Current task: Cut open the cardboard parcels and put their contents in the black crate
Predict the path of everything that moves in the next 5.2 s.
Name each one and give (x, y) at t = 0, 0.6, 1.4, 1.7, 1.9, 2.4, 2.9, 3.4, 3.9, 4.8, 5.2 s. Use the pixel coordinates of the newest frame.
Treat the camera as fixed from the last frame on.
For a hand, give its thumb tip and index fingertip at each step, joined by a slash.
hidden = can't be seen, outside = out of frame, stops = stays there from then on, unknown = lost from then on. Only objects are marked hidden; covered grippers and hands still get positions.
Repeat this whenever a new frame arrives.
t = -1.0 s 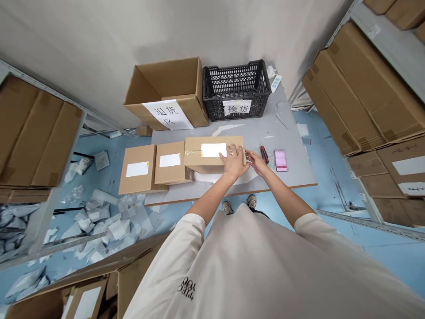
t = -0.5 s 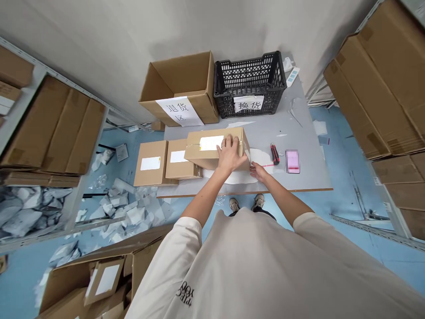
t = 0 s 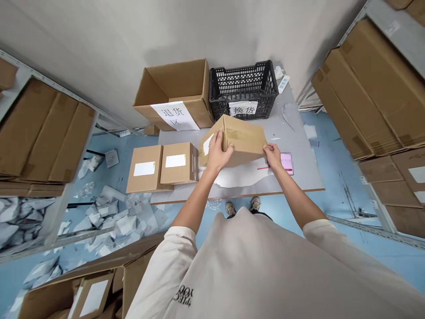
long taped cardboard parcel: (232, 142) (241, 146) (214, 148) (218, 147) (235, 150) (233, 161) (232, 160) (231, 159) (232, 159) stops
red and black utility knife: (269, 156) (269, 156) (269, 156) (269, 156) (269, 156) (269, 156) (269, 156) (270, 153) (284, 143) (228, 152) (213, 160)
left hand: (230, 144)/(223, 128) (222, 153)/(217, 137) (220, 148)/(222, 140) (205, 145)/(207, 139) (209, 150)/(210, 145) (207, 166)/(207, 160) (235, 174)/(228, 161) (235, 174)/(226, 161) (234, 174)/(228, 161) (226, 177)/(226, 166) (223, 179)/(226, 167)
right hand: (263, 145)/(265, 145) (265, 144)/(267, 140) (244, 154)/(246, 152) (245, 153)/(249, 148) (257, 151)/(262, 145) (257, 161)/(259, 154) (271, 154)/(272, 154) (267, 161)/(271, 156) (279, 143)/(282, 146) (238, 154)/(242, 153) (225, 159)/(225, 159)

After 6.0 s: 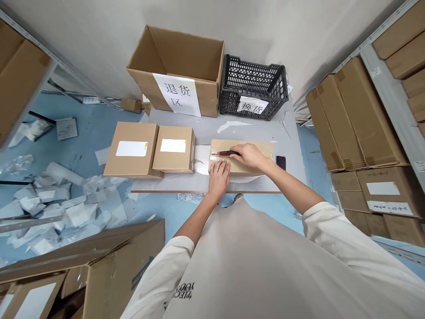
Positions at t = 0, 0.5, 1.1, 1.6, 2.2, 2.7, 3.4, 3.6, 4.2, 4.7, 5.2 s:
red and black utility knife: (228, 152) (228, 154) (231, 153) (232, 151) (263, 153) (293, 153) (292, 159) (282, 163) (293, 154) (298, 154) (298, 161)
left hand: (227, 173)/(232, 162) (226, 173)/(231, 163) (226, 173)/(231, 163) (225, 173)/(230, 163) (224, 172)/(228, 163) (225, 171)/(226, 161) (246, 165)/(243, 154) (258, 169)/(257, 156) (256, 169)/(256, 155) stops
right hand: (231, 155)/(229, 154) (231, 156)/(231, 154) (233, 156)/(232, 155) (234, 155)/(234, 154) (259, 157)/(258, 156) (284, 157)/(281, 157) (285, 164)/(283, 164) (276, 168)/(275, 169) (281, 159)/(278, 161) (284, 156)/(281, 157) (282, 163)/(278, 165)

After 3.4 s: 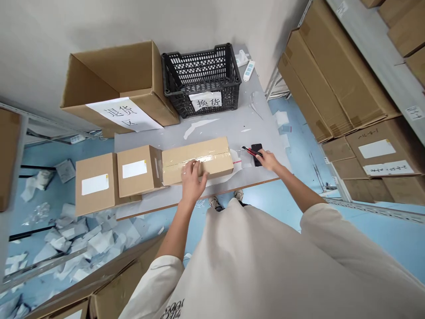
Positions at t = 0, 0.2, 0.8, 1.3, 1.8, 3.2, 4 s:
red and black utility knife: (252, 152) (248, 157) (250, 148) (241, 149) (245, 157) (243, 155) (240, 144)
left hand: (206, 172)/(201, 160) (221, 172)/(217, 158) (221, 171)/(218, 157) (223, 174)/(219, 158) (222, 173)/(219, 159) (215, 156)/(213, 142) (214, 160)/(212, 145)
right hand: (257, 155)/(257, 154) (252, 160)/(253, 161) (251, 151)/(251, 153) (244, 151)/(245, 152) (244, 158)/(245, 159) (245, 159)/(240, 152) (242, 149)/(238, 140)

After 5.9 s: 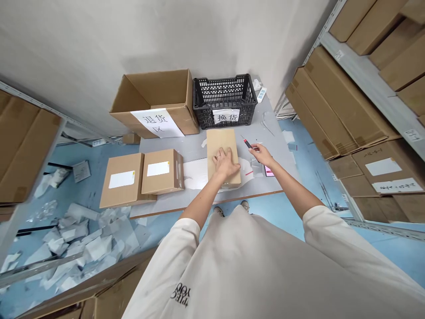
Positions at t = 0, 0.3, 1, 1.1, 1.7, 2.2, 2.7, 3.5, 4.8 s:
red and black utility knife: (249, 145) (249, 149) (255, 155) (257, 154) (257, 156) (255, 156) (260, 167) (257, 163) (258, 159)
left hand: (238, 164)/(229, 149) (226, 177)/(232, 155) (232, 174)/(234, 157) (236, 175)/(237, 159) (235, 175)/(236, 160) (235, 176)/(235, 161) (234, 175)/(235, 160) (232, 159)/(234, 147) unknown
right hand: (248, 149)/(249, 148) (246, 147)/(247, 147) (252, 152)/(253, 156) (256, 151)/(256, 157) (259, 157)/(258, 158) (256, 158)/(256, 159) (261, 168)/(259, 170) (261, 167)/(256, 161) (260, 162)/(256, 156)

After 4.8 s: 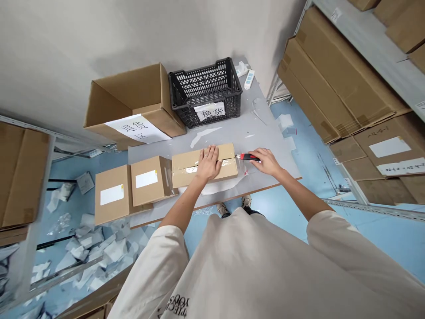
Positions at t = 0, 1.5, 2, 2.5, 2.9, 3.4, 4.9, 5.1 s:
long taped cardboard parcel: hidden (217, 177) (216, 168) (215, 170) (218, 166) (216, 155) stops
red and black utility knife: (248, 157) (243, 143) (246, 160) (250, 152) (248, 140) (240, 128) (198, 155) (199, 156)
right hand: (249, 160)/(246, 153) (239, 145)/(241, 143) (244, 165)/(247, 163) (245, 152)/(248, 150) (244, 144)/(247, 143) (237, 132)/(240, 127) (200, 156)/(204, 156) (200, 156)/(206, 157)

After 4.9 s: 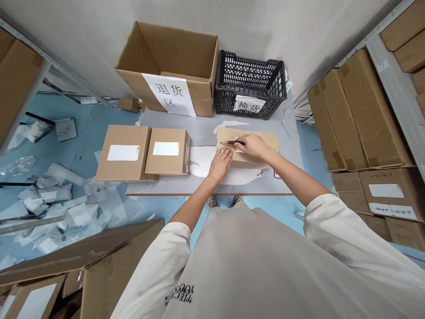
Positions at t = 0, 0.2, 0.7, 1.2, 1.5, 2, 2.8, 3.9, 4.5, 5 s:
red and black utility knife: (232, 143) (233, 143) (237, 144) (246, 146) (258, 146) (289, 150) (290, 151) (278, 148) (274, 147) (283, 148)
left hand: (231, 159)/(235, 151) (231, 159)/(235, 151) (230, 158)/(234, 150) (230, 158)/(233, 151) (229, 158)/(232, 149) (230, 157)/(231, 148) (249, 162)/(249, 145) stops
right hand: (236, 144)/(236, 146) (236, 144)/(237, 146) (240, 146)/(241, 147) (249, 147)/(249, 148) (261, 147)/(261, 149) (287, 152)/(286, 151) (289, 153)/(290, 156) (282, 150)/(279, 150) (278, 149)/(275, 147) (287, 150)/(284, 148)

